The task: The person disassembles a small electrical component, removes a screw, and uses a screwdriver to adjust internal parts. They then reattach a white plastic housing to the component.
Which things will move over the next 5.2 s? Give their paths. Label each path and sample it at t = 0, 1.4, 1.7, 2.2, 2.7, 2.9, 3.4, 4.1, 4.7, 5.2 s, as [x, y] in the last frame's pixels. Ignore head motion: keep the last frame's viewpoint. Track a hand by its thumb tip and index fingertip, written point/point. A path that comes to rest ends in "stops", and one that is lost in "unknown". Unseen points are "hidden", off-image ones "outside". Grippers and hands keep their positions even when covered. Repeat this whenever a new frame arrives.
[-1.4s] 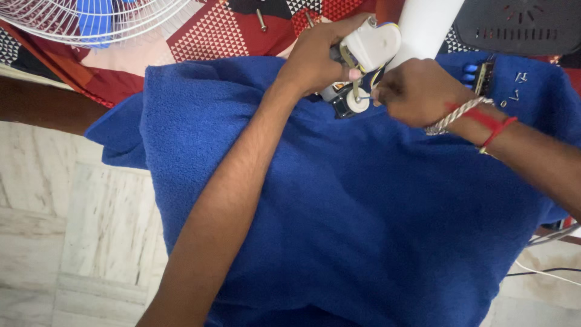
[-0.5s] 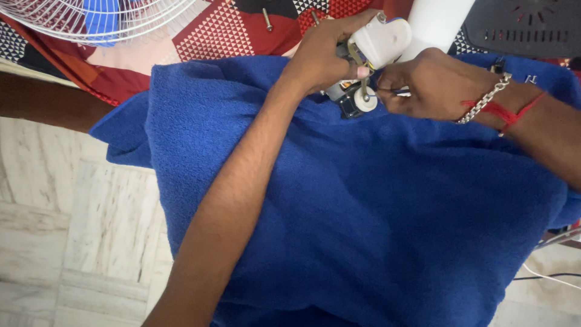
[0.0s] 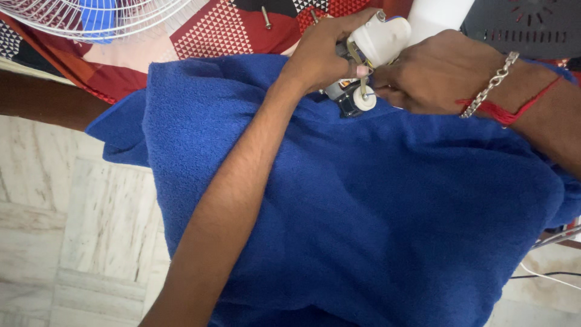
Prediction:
right hand: [383, 98]/[382, 87] [384, 105]/[388, 80] [400, 106]/[392, 92] [394, 95]/[382, 87] [393, 121]/[381, 87] [377, 102]/[386, 90] [392, 113]/[370, 87] [394, 108]/[374, 86] [393, 106]/[376, 86] [362, 104]/[374, 100]

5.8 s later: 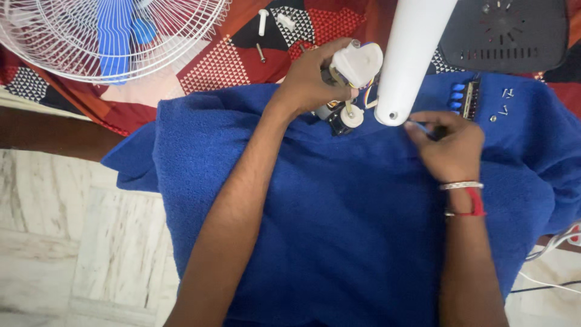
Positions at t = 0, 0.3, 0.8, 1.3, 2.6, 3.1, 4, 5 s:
fan motor with white plastic bracket: [345, 85] [346, 83] [351, 82] [346, 79] [282, 82] [278, 88] [288, 82] [288, 82]
white plastic fan stand: [421, 24] [421, 24] [431, 1] outside [521, 24] [500, 26] [509, 4] [485, 7]
small blue screwdriver: [419, 127] [432, 131] [431, 134] stops
left hand: [351, 97]/[351, 41] [354, 95]/[349, 43] [369, 107]/[352, 43] [358, 94]/[349, 36] [318, 112]/[320, 67] [317, 107]/[325, 71] [365, 110]/[360, 84] [364, 80]/[370, 68]
right hand: [409, 127]/[418, 120] [422, 130]/[434, 126] [394, 61]/[408, 67] [548, 11]/[511, 4] [467, 37]/[448, 43] [443, 47]/[427, 52] [445, 48]/[439, 39] [424, 55]/[418, 50]

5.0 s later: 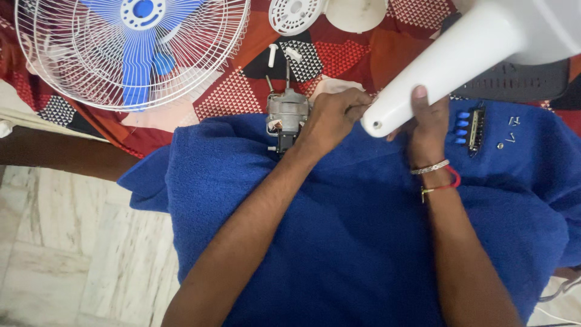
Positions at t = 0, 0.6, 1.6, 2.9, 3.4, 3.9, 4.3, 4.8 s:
fan motor with white plastic bracket: [292, 114] [292, 114] [283, 114] [277, 116] [278, 114] [277, 115] [278, 118] [274, 114]
white plastic fan stand: [477, 42] [487, 46] [487, 90] [477, 89] [468, 79] [456, 71] [437, 53] [449, 65]
left hand: [365, 109]/[370, 99] [361, 119]/[362, 115] [341, 134]/[347, 102] [344, 136]/[342, 115] [341, 127]/[333, 107] [342, 131]/[333, 105] [332, 146]/[331, 114] [330, 133]/[328, 106]
right hand: [420, 87]/[416, 81] [425, 86]/[433, 78] [416, 96]/[420, 99] [410, 95]/[398, 94] [400, 94]/[393, 91] [389, 90]/[393, 90] [379, 92]/[392, 84] [382, 97]/[396, 89]

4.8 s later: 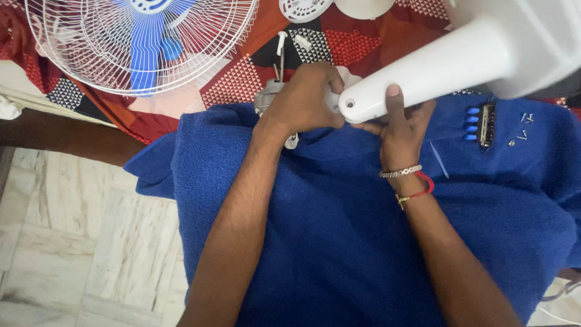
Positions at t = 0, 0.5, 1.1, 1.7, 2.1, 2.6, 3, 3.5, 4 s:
fan motor with white plastic bracket: [283, 102] [291, 98] [287, 106] [294, 114] [294, 115] [287, 113] stops
white plastic fan stand: [468, 55] [479, 70] [488, 64] [486, 44] [478, 40] [480, 44] [479, 52] [478, 57] [476, 56]
left hand: [340, 123]/[338, 95] [320, 122]/[330, 89] [330, 116]/[328, 73] [330, 110]/[329, 67] [343, 123]/[335, 78] [346, 98]/[344, 83] [356, 99]/[347, 83] [351, 79]/[337, 86] [353, 82]/[350, 60]
right hand: [395, 87]/[410, 80] [398, 92]/[417, 85] [409, 85]/[424, 74] [405, 81]/[418, 64] [407, 78]/[410, 61] [418, 72]/[408, 61] [416, 72]/[408, 62] [420, 70]/[411, 62] [416, 74]/[406, 63]

